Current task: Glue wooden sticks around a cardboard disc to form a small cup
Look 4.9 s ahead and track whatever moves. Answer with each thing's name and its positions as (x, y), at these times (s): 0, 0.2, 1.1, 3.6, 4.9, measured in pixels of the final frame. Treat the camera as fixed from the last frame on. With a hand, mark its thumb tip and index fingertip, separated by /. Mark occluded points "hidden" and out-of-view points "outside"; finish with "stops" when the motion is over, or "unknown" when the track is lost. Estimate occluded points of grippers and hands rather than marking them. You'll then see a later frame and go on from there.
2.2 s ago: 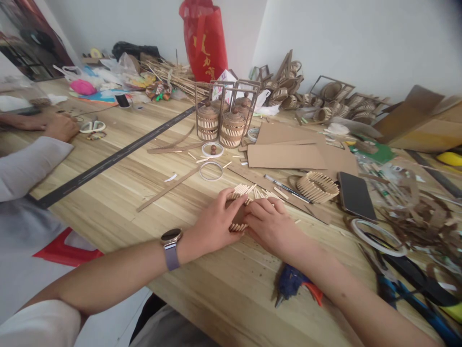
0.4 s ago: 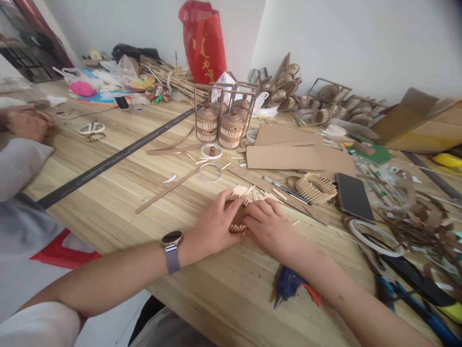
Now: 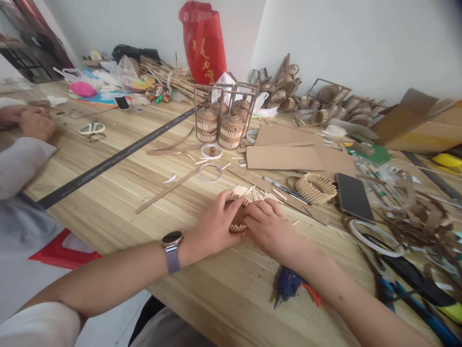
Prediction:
small stick cup with cardboard base: (237, 215) (237, 215) (237, 215) (236, 201) (241, 205)
left hand: (239, 230)/(248, 198) (240, 230)/(247, 198) (238, 228)/(248, 199) (248, 235)/(276, 237) (243, 227)/(249, 195)
right hand: (247, 224)/(246, 225) (247, 224)/(246, 225) (247, 225)/(247, 225) (242, 221)/(229, 212) (249, 221)/(243, 222)

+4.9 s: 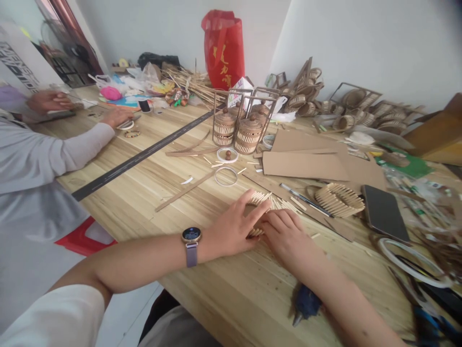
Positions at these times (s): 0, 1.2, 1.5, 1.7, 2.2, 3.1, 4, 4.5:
small stick cup with cardboard base: (257, 212) (259, 218) (257, 221) (258, 221) (256, 222) (259, 222) (262, 230) (263, 230)
blue hot glue gun: (309, 301) (309, 301) (324, 294) (323, 291) (374, 247) (356, 234) stops
left hand: (259, 234)/(268, 202) (254, 235)/(266, 199) (253, 231)/(263, 197) (253, 231)/(263, 198) (251, 229)/(261, 198) (249, 235)/(261, 201) (254, 246)/(270, 213) (257, 245)/(275, 212)
right hand: (265, 229)/(259, 229) (331, 254)/(318, 242) (365, 323)/(345, 298) (360, 316)/(339, 297) (396, 278)/(392, 277) (272, 246)/(279, 217) (266, 249)/(266, 228) (264, 248)/(262, 238)

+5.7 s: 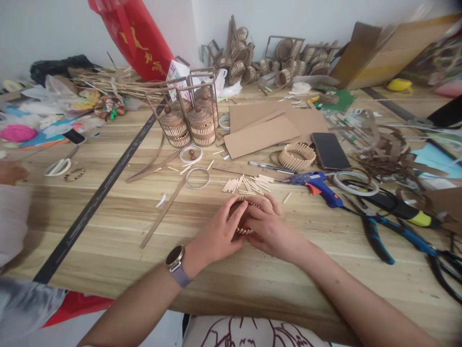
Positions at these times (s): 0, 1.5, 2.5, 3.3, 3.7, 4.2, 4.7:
small stick cup with cardboard base: (245, 216) (313, 217) (312, 215) (314, 217) (314, 218) (310, 219) (306, 220)
pile of short wooden sticks: (248, 184) (248, 184) (227, 186) (199, 179) (196, 192) stops
slim craft knife: (271, 168) (271, 168) (271, 168) (271, 168) (271, 168) (271, 168) (283, 171)
left hand: (240, 234)/(249, 202) (249, 208)/(245, 218) (231, 218)/(227, 186) (219, 204)/(218, 182) (291, 229)/(294, 200) (250, 203)/(248, 195) (281, 171)/(277, 176)
right hand: (248, 232)/(243, 233) (329, 232)/(326, 234) (322, 234)/(318, 219) unknown

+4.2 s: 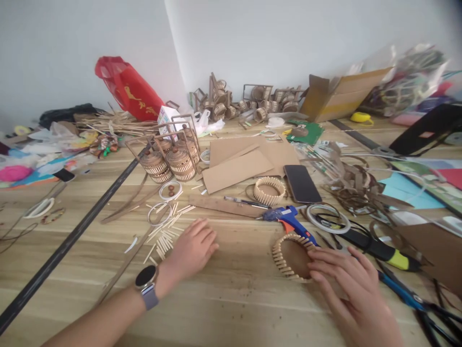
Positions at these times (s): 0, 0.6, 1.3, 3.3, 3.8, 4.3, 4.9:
small stick cup with cardboard base: (294, 256) (291, 257) (294, 255) (257, 244) (257, 246) (233, 231) (228, 235)
curved brown cardboard strip: hidden hidden hidden hidden hidden (411, 165) (261, 282)
slim craft knife: (244, 201) (257, 205) (257, 203) (243, 197) stops
left hand: (219, 245)/(221, 235) (255, 206)/(253, 211) (256, 209)/(255, 201) unknown

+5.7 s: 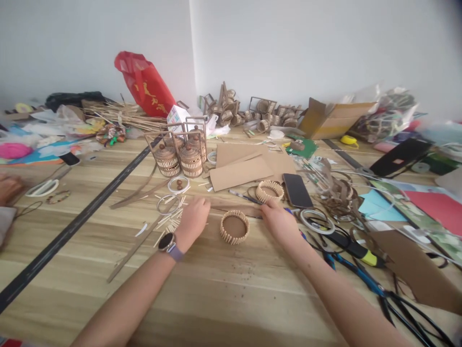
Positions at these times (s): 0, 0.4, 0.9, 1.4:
small stick cup with cardboard base: (235, 227) (236, 234) stops
curved brown cardboard strip: (235, 206) (236, 249) (237, 253) (237, 254)
left hand: (205, 206)/(209, 211) (211, 240)/(221, 225) (221, 253)/(230, 235) (230, 255)/(226, 248)
right hand: (266, 210)/(262, 215) (258, 246)/(255, 250) (257, 255)/(248, 260) (248, 254)/(249, 260)

